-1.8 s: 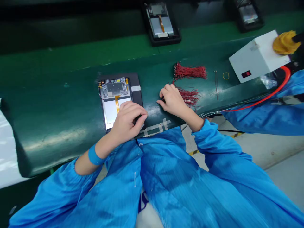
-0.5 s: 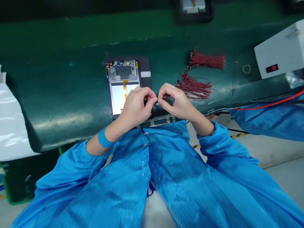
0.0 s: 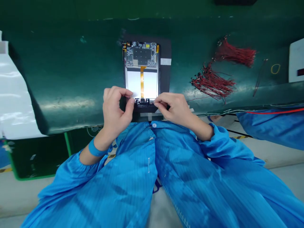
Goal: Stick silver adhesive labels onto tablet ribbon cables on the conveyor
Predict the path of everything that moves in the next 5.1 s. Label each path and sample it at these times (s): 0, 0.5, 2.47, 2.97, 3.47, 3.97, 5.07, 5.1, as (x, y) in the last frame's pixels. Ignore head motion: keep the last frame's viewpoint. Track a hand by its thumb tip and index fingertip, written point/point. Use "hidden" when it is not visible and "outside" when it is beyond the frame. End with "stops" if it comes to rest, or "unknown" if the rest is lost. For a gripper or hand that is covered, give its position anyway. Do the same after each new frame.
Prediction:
white label backing sheet: (15, 101) (15, 101) (13, 135) (49, 148) (62, 163) (74, 156) (70, 156) (69, 158)
silver adhesive label strip: hidden hidden hidden hidden hidden hidden (101, 130) (96, 134)
left hand: (132, 98)/(132, 97) (138, 114)/(143, 111) (13, 137)/(37, 119) (68, 139)/(56, 117) (96, 155)/(100, 137) (92, 141)/(95, 139) (88, 125)/(103, 130) (89, 125)/(104, 130)
right hand: (156, 104)/(156, 108) (152, 107)/(153, 111) (54, 113)/(53, 92) (71, 129)/(88, 119) (92, 151)/(91, 137) (109, 128)/(113, 131) (112, 131)/(107, 136) (110, 133)/(106, 138)

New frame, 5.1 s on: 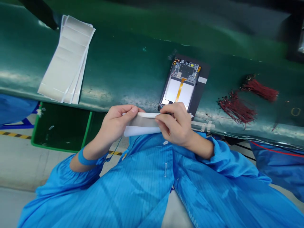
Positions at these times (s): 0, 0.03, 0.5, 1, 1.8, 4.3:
white label backing sheet: (142, 124) (142, 124) (130, 108) (92, 65) stops
silver adhesive label strip: (149, 115) (149, 116) (161, 101) (169, 100) (171, 104) (172, 105)
silver adhesive label strip: hidden hidden hidden hidden (147, 99) (191, 4)
left hand: (142, 108)/(143, 117) (143, 109)/(143, 118) (123, 90)/(121, 94) (155, 93)/(151, 86) (155, 109)/(158, 100) (183, 55)/(189, 16)
right hand: (160, 118)/(155, 121) (159, 119)/(156, 121) (170, 95)/(173, 100) (176, 94)/(178, 100) (175, 103)/(176, 107) (182, 114)/(177, 109)

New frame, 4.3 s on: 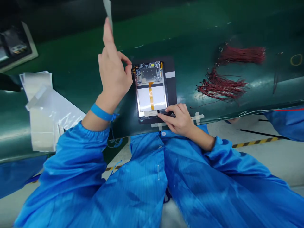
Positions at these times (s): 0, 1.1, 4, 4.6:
open tablet in black tray: (10, 46) (10, 46) (39, 23) (126, 92)
silver adhesive label strip: (108, 10) (133, 28) outside (48, 114)
left hand: (135, 62)/(115, 21) (135, 66)/(124, 37) outside (101, 119)/(63, 102)
right hand: (165, 118)/(158, 115) (166, 118)/(159, 115) (108, 93)/(102, 92) (168, 119)/(166, 103)

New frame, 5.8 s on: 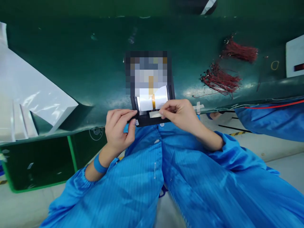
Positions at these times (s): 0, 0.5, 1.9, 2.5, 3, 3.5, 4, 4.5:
left hand: (134, 120)/(137, 113) (140, 121)/(147, 114) (140, 122)/(149, 114) (141, 122)/(146, 116) (141, 121)/(148, 114) (140, 120)/(147, 115) (143, 119)/(150, 113) (143, 121)/(148, 113)
right hand: (160, 110)/(162, 114) (154, 111)/(155, 116) (154, 112)/(156, 116) (153, 112)/(156, 115) (155, 112)/(156, 117) (155, 112)/(156, 115) (161, 116)/(157, 111) (162, 120)/(156, 112)

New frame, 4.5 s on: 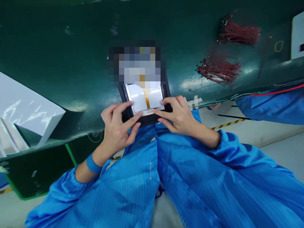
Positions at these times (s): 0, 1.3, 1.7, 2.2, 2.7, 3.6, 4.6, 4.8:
left hand: (139, 122)/(143, 113) (173, 99)/(165, 103) (152, 108)/(148, 109) (134, 122)/(140, 118) (143, 119)/(147, 116) (157, 118)/(160, 117) (145, 121)/(153, 116) (147, 118)/(154, 114)
right hand: (158, 119)/(151, 111) (170, 96)/(165, 100) (159, 107)/(158, 110) (159, 115)/(159, 115) (158, 114)/(158, 114) (161, 110)/(162, 111) stops

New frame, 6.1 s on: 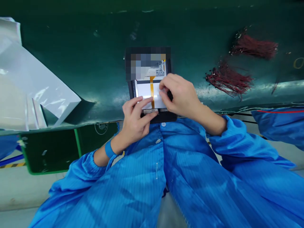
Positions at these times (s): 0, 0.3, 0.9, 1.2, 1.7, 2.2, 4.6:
left hand: (148, 114)/(157, 113) (123, 66)/(121, 67) (136, 56)/(136, 66) (135, 57)/(134, 64) (137, 58)/(135, 65) (96, 50)/(94, 48) unknown
right hand: (163, 93)/(159, 92) (150, 78)/(145, 77) (167, 75)/(164, 79) (170, 78)/(168, 81) (172, 79)/(171, 83) (168, 104)/(165, 105) (117, 101)/(116, 99)

